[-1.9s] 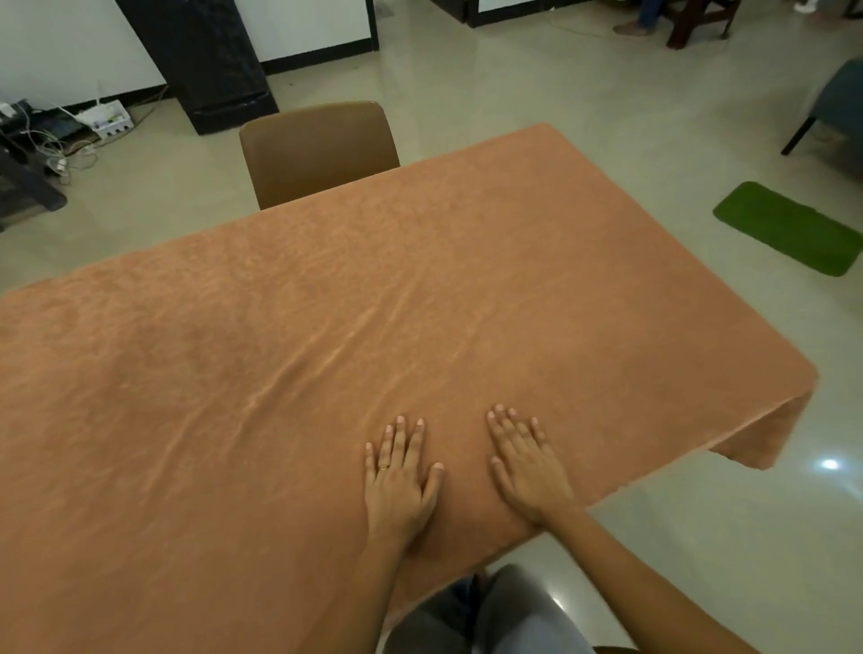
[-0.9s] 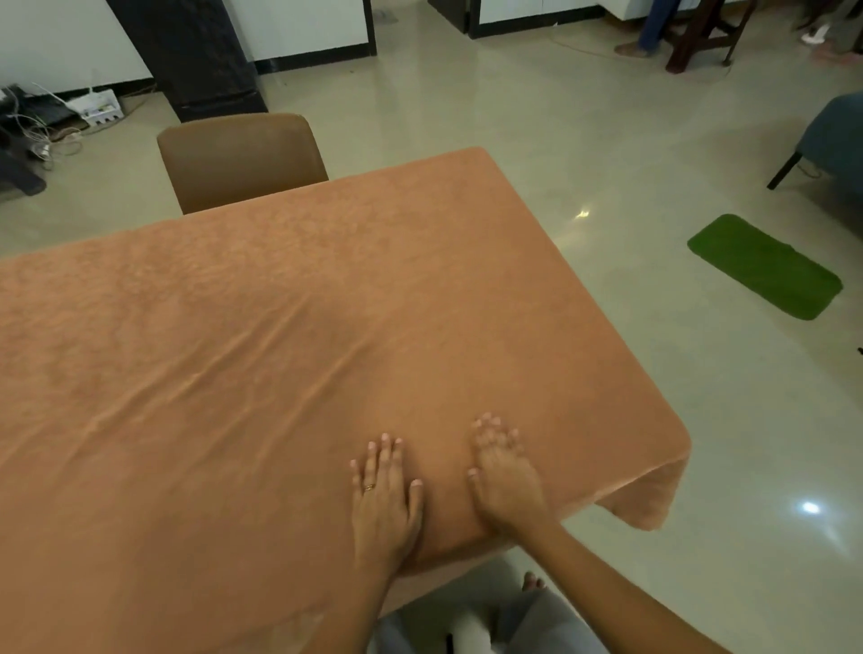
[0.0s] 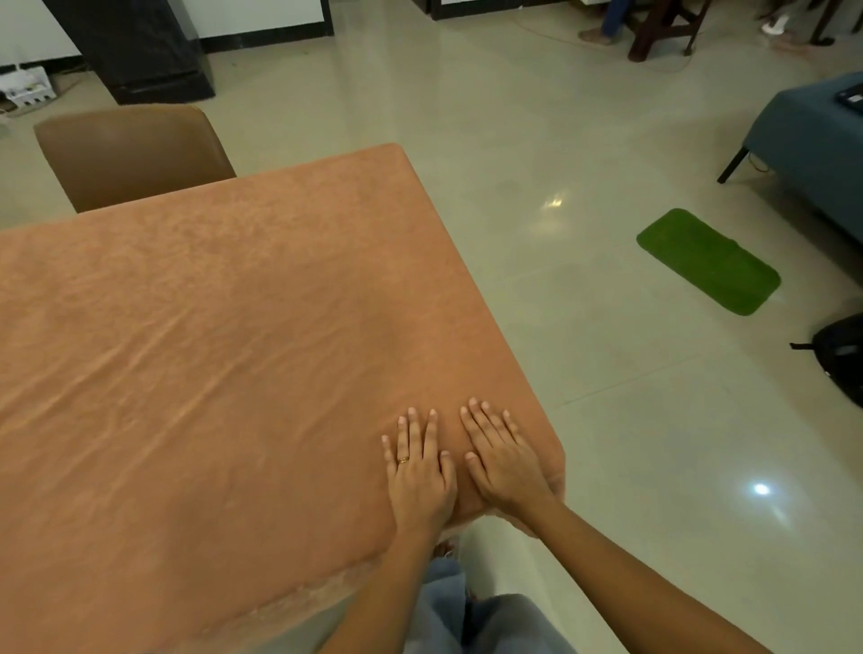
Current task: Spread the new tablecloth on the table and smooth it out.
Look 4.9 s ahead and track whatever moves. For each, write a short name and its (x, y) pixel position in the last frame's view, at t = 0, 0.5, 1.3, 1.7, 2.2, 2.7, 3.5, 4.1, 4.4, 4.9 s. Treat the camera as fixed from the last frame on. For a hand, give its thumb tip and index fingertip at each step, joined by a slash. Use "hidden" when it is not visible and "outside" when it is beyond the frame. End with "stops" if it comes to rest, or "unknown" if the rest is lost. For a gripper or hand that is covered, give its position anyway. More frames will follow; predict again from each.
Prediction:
orange tablecloth: (229, 378) (240, 365) (233, 344) (214, 334) (245, 313) (235, 313) (220, 281) (214, 279) (216, 266) (218, 215)
left hand: (440, 453)/(428, 416) (465, 437)/(444, 406) (501, 415)/(462, 404) (486, 410)/(458, 410) (488, 375)/(451, 388) (463, 350)/(429, 363) (438, 289)/(410, 306) (414, 244)/(386, 257) (416, 250)/(388, 265) (374, 188)/(352, 204)
right hand: (474, 447)/(474, 406) (475, 436)/(466, 400) (509, 401)/(482, 374) (485, 361)/(456, 337) (469, 297)/(438, 285) (458, 327)/(424, 321) (413, 236)/(382, 234) (404, 230)/(375, 232) (384, 186)/(356, 183) (378, 184)/(349, 184)

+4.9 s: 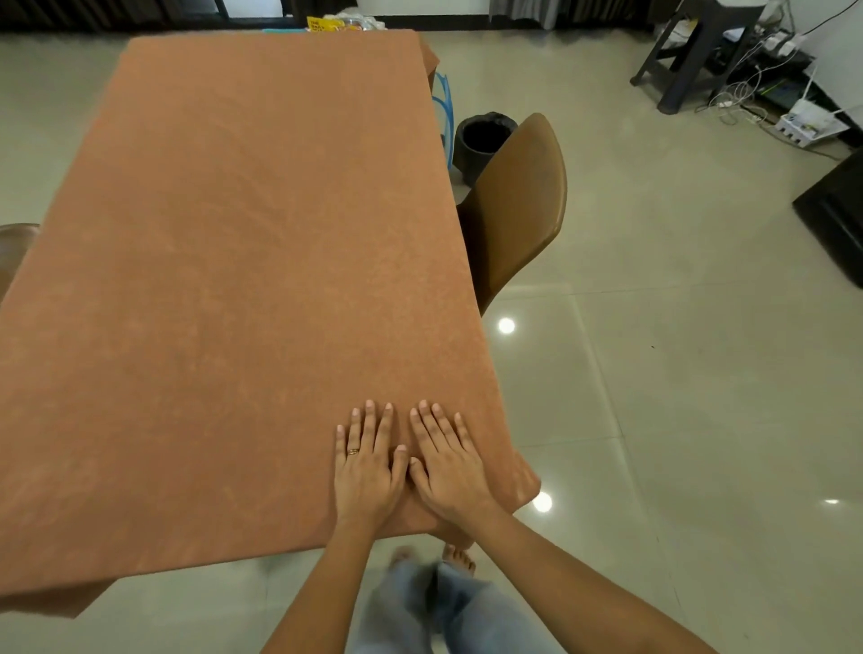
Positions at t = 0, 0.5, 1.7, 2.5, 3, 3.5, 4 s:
orange tablecloth: (263, 243) (273, 242) (328, 238) (325, 222) (327, 212) (320, 184) (333, 152)
left hand: (398, 447)/(385, 412) (407, 442)/(390, 410) (452, 424)/(413, 420) (454, 374)/(416, 389) (453, 313)/(416, 321) (443, 322)/(402, 337) (439, 322)/(428, 386)
right hand: (416, 458)/(421, 412) (427, 449)/(429, 406) (475, 346)/(452, 320) (453, 287)/(428, 268) (446, 245)/(415, 235) (434, 149)/(409, 144) (428, 105)/(403, 99)

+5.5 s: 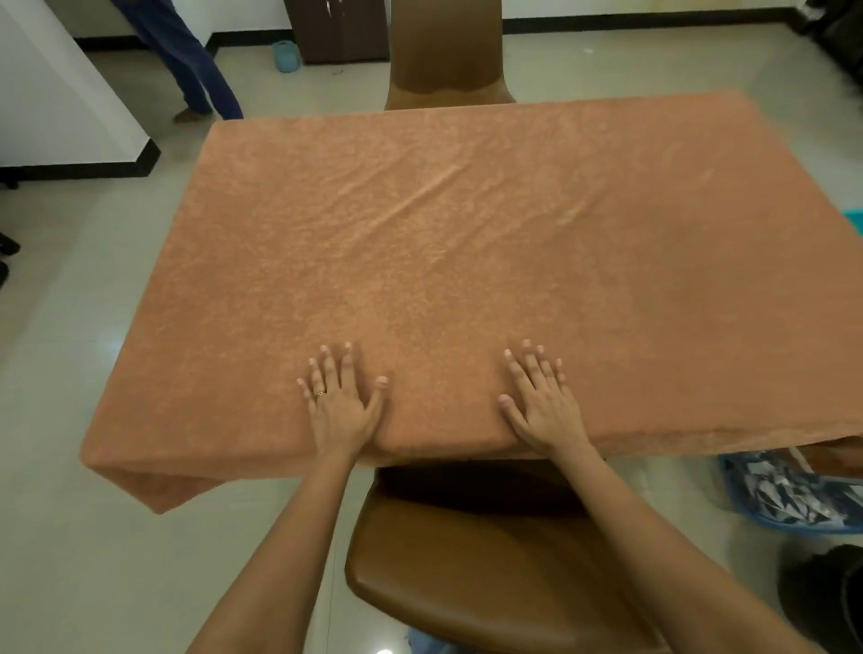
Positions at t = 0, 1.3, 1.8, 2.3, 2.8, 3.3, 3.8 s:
orange tablecloth: (479, 256) (492, 242) (525, 249) (597, 249) (603, 247) (617, 235) (614, 241)
left hand: (376, 381)/(339, 351) (455, 371)/(445, 336) (603, 347)/(563, 324) (718, 353)/(693, 319) (721, 359)/(696, 326) (741, 341)/(710, 307) (599, 352)/(551, 333)
right hand: (506, 393)/(515, 352) (579, 354)/(584, 322) (697, 353)/(696, 327) outside outside (816, 339)/(810, 304) outside

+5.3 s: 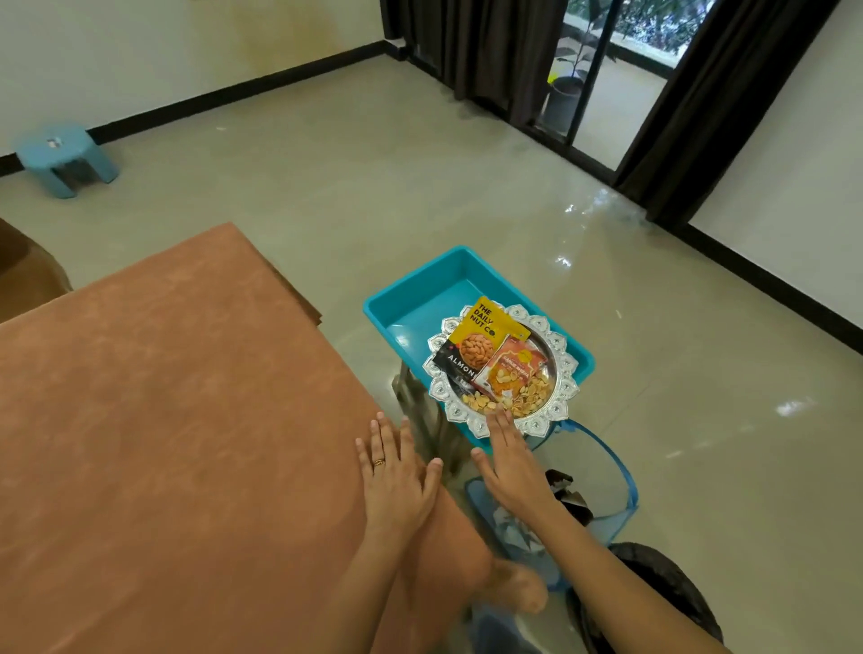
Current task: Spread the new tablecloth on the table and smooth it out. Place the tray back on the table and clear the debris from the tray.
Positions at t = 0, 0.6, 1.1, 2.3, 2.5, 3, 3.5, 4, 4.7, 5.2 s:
ornate silver tray: (502, 369) (517, 358) (529, 336) outside outside outside outside stops
yellow and black almond packet: (479, 344) (479, 344) (479, 344) (479, 344) (479, 344) (479, 344) outside outside outside outside
orange snack packet: (510, 371) (510, 371) (510, 371) (510, 371) (510, 371) (510, 371) outside outside outside outside
left hand: (437, 465)/(408, 434) (469, 377)/(458, 368) (471, 357)/(460, 346) outside outside outside outside outside outside outside
right hand: (474, 446)/(491, 407) (565, 371)/(596, 349) (585, 348)/(612, 325) outside outside outside outside outside outside outside

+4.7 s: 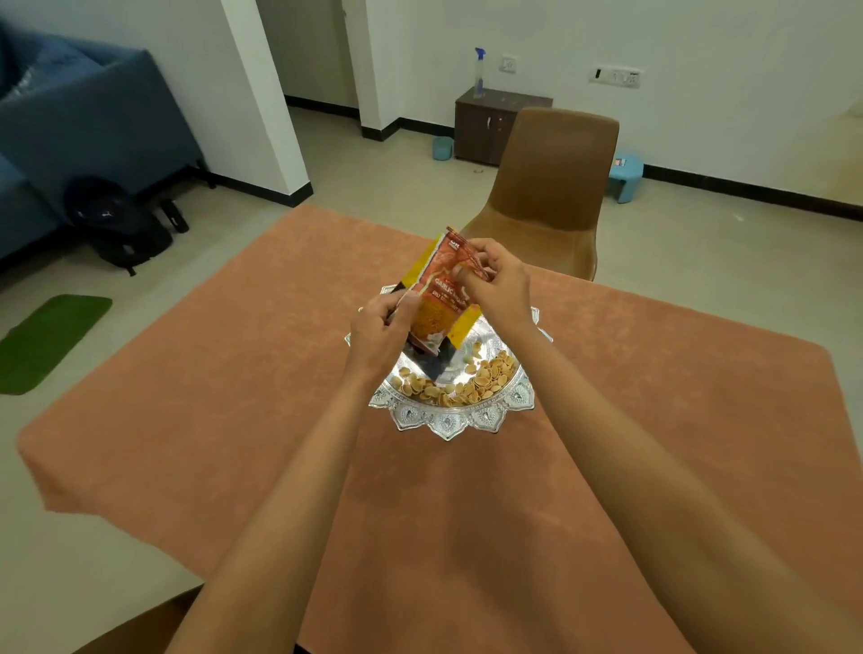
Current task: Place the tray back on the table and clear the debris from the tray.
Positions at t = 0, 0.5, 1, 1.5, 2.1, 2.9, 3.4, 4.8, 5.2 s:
yellow and black almond packet: (452, 330) (465, 265) (573, 310) (688, 495) (699, 475) stops
orange snack packet: (440, 287) (419, 277) (534, 306) (608, 451) (601, 442) stops
handful of nut shells: (458, 387) (458, 387) (458, 387) (458, 387) (458, 387) (458, 387) (441, 381) (389, 354) (403, 350)
left hand: (417, 296)/(420, 316) (406, 291)/(401, 324) (511, 311)/(516, 328) (583, 443)/(581, 451) (568, 364)/(581, 359) (392, 371)/(399, 358) (391, 316)/(410, 308) (376, 317)/(381, 311) (379, 317)/(392, 316)
right hand: (456, 266)/(459, 247) (434, 301)/(444, 263) (574, 316)/(589, 304) (730, 512)/(738, 482) (593, 355)/(589, 324) (422, 369)/(439, 334) (432, 327)/(432, 335) (401, 368)/(406, 359) (436, 309)/(438, 319)

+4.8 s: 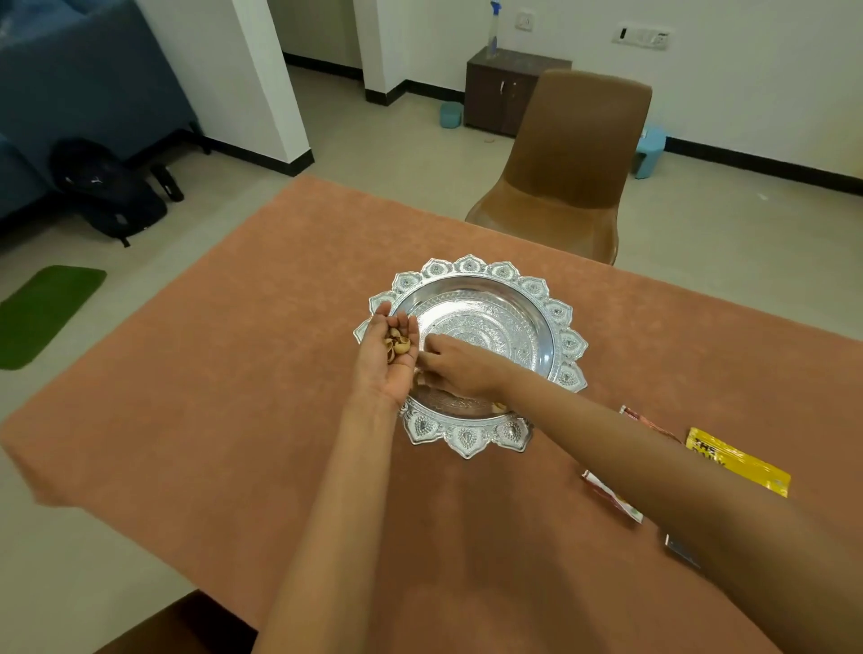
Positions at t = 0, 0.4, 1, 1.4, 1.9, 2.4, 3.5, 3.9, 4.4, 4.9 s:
handful of nut shells: (398, 347) (413, 344) (546, 376) outside outside outside outside outside stops
left hand: (388, 314)/(395, 308) (391, 313)/(407, 314) (560, 362)/(588, 382) outside outside outside outside outside outside outside
right hand: (415, 371)/(419, 359) (457, 306)/(459, 318) (625, 374)/(625, 398) outside outside outside outside outside outside unknown

